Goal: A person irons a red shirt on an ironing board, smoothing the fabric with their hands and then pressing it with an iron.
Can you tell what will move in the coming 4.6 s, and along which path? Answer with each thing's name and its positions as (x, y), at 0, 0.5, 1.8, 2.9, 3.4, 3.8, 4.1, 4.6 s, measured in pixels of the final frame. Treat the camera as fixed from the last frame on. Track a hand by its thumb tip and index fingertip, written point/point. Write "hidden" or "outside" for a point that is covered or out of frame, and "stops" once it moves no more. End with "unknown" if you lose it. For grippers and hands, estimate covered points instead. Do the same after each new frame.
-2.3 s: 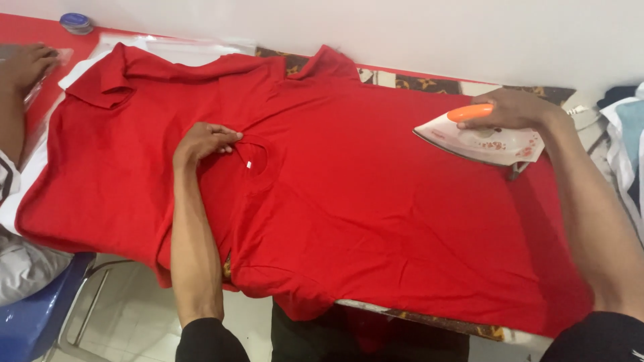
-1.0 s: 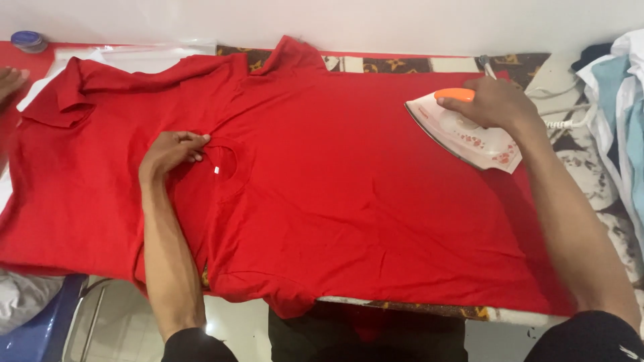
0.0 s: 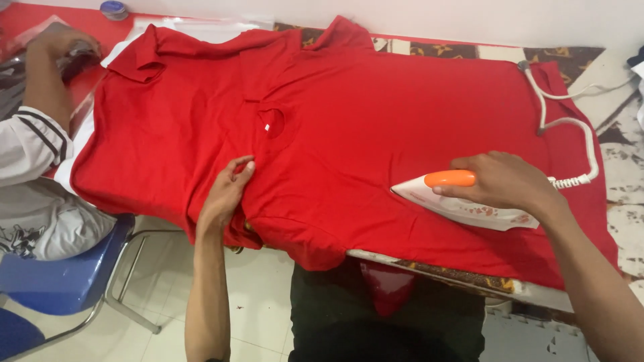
white iron with orange handle: (463, 200) (450, 164) (410, 194) (358, 160) (325, 170) (308, 169) (292, 172) (286, 187)
red crew-neck T-shirt: (418, 161) (418, 161) (418, 161) (407, 169) (401, 157) (401, 154) (398, 152) (392, 159)
left hand: (251, 163)/(257, 157) (250, 168)/(236, 156) (257, 235)/(235, 210) (243, 220)/(242, 220) (254, 158)/(245, 152) (242, 157)/(236, 152) stops
right hand: (433, 188)/(473, 194) (425, 139)/(457, 150) (392, 204)/(396, 184) (332, 160)/(349, 148) (301, 173)/(315, 158) (281, 172)/(296, 159) (264, 174)/(279, 160) (265, 197)/(269, 182)

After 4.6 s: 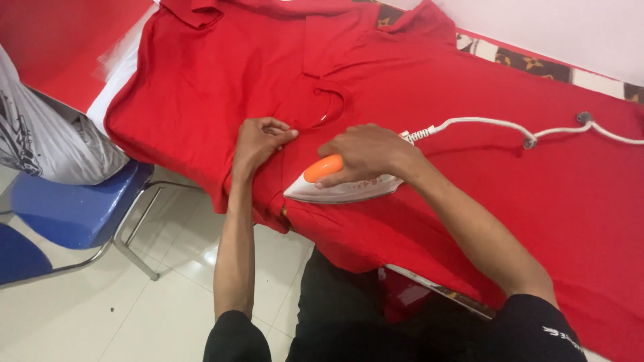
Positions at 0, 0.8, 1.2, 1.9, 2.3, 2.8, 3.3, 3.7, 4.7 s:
white iron with orange handle: (344, 181) (350, 184) (346, 184) (346, 185) (354, 171) (384, 183) (422, 216) (443, 221) (471, 216)
red crew-neck T-shirt: (468, 176) (471, 184) (465, 180) (467, 182) (471, 184) (478, 188) (479, 172) (474, 167) (486, 185)
left hand: (296, 136)/(289, 129) (272, 142)/(275, 166) (293, 213)/(292, 221) (287, 217)/(288, 226) (286, 217)/(288, 225) (286, 215)/(287, 225) (285, 215)/(285, 225) (284, 214)/(286, 224) (289, 224)/(274, 212)
right hand: (322, 188)/(326, 171) (318, 183)/(334, 172) (321, 185)/(331, 169) (321, 190)/(330, 173) (332, 179)/(334, 159) (363, 192)/(365, 174) (403, 225)/(405, 211) (422, 226)/(426, 210) (445, 202)/(457, 190)

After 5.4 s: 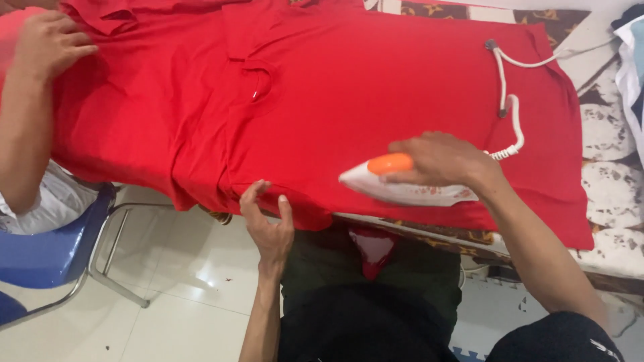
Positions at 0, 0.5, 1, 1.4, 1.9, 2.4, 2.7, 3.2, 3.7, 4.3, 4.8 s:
white iron with orange handle: (409, 183) (445, 129) (464, 184) (485, 152) (503, 102) (511, 92) (510, 95) (542, 117) (571, 150) (565, 205) (556, 219)
left hand: (281, 197)/(262, 181) (308, 193)/(309, 174) (306, 191)/(308, 172) (309, 190)/(312, 171) (385, 191)/(377, 174) (554, 257)/(574, 227) (556, 234)/(566, 225) (563, 236)/(560, 243) (552, 237)/(557, 238) (515, 292)/(507, 278) (475, 288)/(472, 277)
right hand: (385, 181)/(389, 169) (422, 115)/(434, 104) (442, 181)/(445, 167) (466, 152)/(468, 133) (484, 93)/(492, 66) (491, 76)/(511, 66) (491, 78)/(506, 64) (522, 101)/(544, 98) (552, 134)/(565, 129) (556, 220)/(543, 203) (545, 229)/(540, 212)

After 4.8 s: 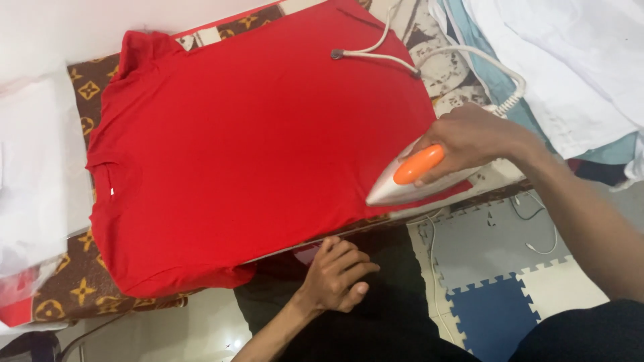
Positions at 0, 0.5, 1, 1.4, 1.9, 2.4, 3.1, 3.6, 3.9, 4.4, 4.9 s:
white iron with orange handle: (427, 171) (418, 186) (406, 176) (386, 206) (369, 208) (344, 199) (305, 176) (303, 205) (299, 105) (220, 119) (163, 99)
left hand: (366, 286)/(375, 266) (214, 210)/(223, 205) (217, 210)/(229, 206) (216, 211)/(229, 206) (215, 209)/(227, 208) (220, 208)/(226, 207) (210, 214)/(205, 199) (218, 222)/(205, 196) (177, 241)/(156, 227) (154, 248)/(127, 242) (149, 251)/(124, 243)
right hand: (419, 187)/(416, 168) (401, 195)/(406, 177) (388, 176)/(402, 161) (382, 230)/(379, 205) (360, 243)/(358, 217) (334, 231)/(339, 207) (291, 183)/(308, 163) (292, 222)/(310, 199) (268, 95)/(313, 81) (190, 121)/(223, 95) (133, 101)/(155, 78)

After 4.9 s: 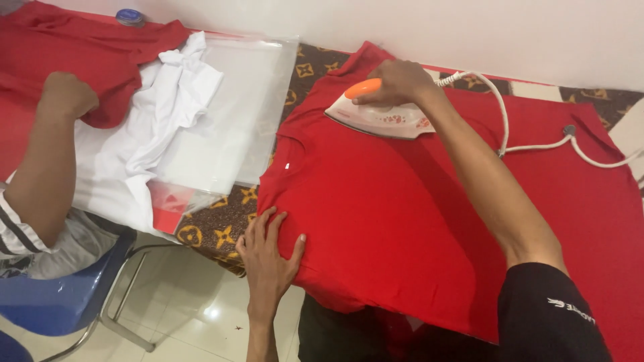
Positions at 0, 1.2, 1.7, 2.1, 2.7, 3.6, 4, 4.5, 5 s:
white iron with orange handle: (380, 113) (355, 112) (344, 116) (342, 115) (345, 119) (333, 124) (347, 129) (357, 139) (439, 114)
left hand: (303, 236)/(285, 216) (326, 84)/(323, 79) (325, 84)/(320, 81) (323, 83)/(320, 80) (324, 83)/(318, 78) (318, 81)/(318, 76) stops
right hand: (356, 101)/(388, 93) (331, 105)/(358, 101) (314, 103)/(334, 101) (310, 100)/(338, 92) (317, 104)/(339, 104) (305, 109)/(321, 100) (318, 126)/(345, 116) (334, 133)/(357, 125) (414, 87)/(438, 78)

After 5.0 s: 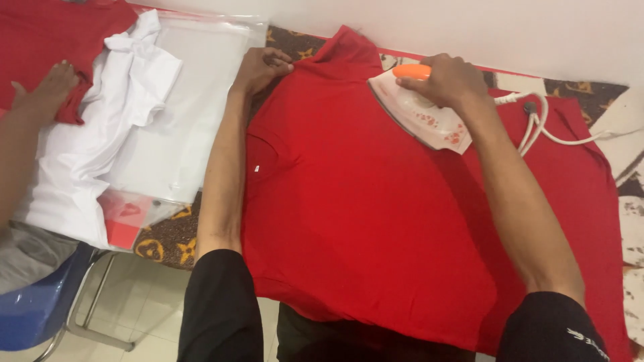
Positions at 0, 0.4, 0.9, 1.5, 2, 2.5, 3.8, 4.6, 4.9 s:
white iron with orange handle: (423, 111) (534, 127) (602, 141) (606, 142) stops
red crew-neck T-shirt: (415, 206) (412, 207) (411, 204) (411, 204) (412, 202) (436, 204) (416, 205) stops
left hand: (292, 68)/(291, 63) (295, 66)/(292, 61) (294, 56)/(298, 60) (336, 18)/(330, 36) (333, 34)/(347, 39) (361, 21)/(359, 18) (328, 134)/(325, 132) (304, 71)/(283, 63) (297, 73)/(286, 65)
right hand: (396, 80)/(422, 68) (519, 88)/(544, 110) (597, 102)/(622, 129) (602, 104)/(622, 111) (611, 81)/(642, 68) (496, 84)/(518, 28) (378, 117)/(352, 94) (367, 82)/(388, 61) (371, 87)/(386, 59)

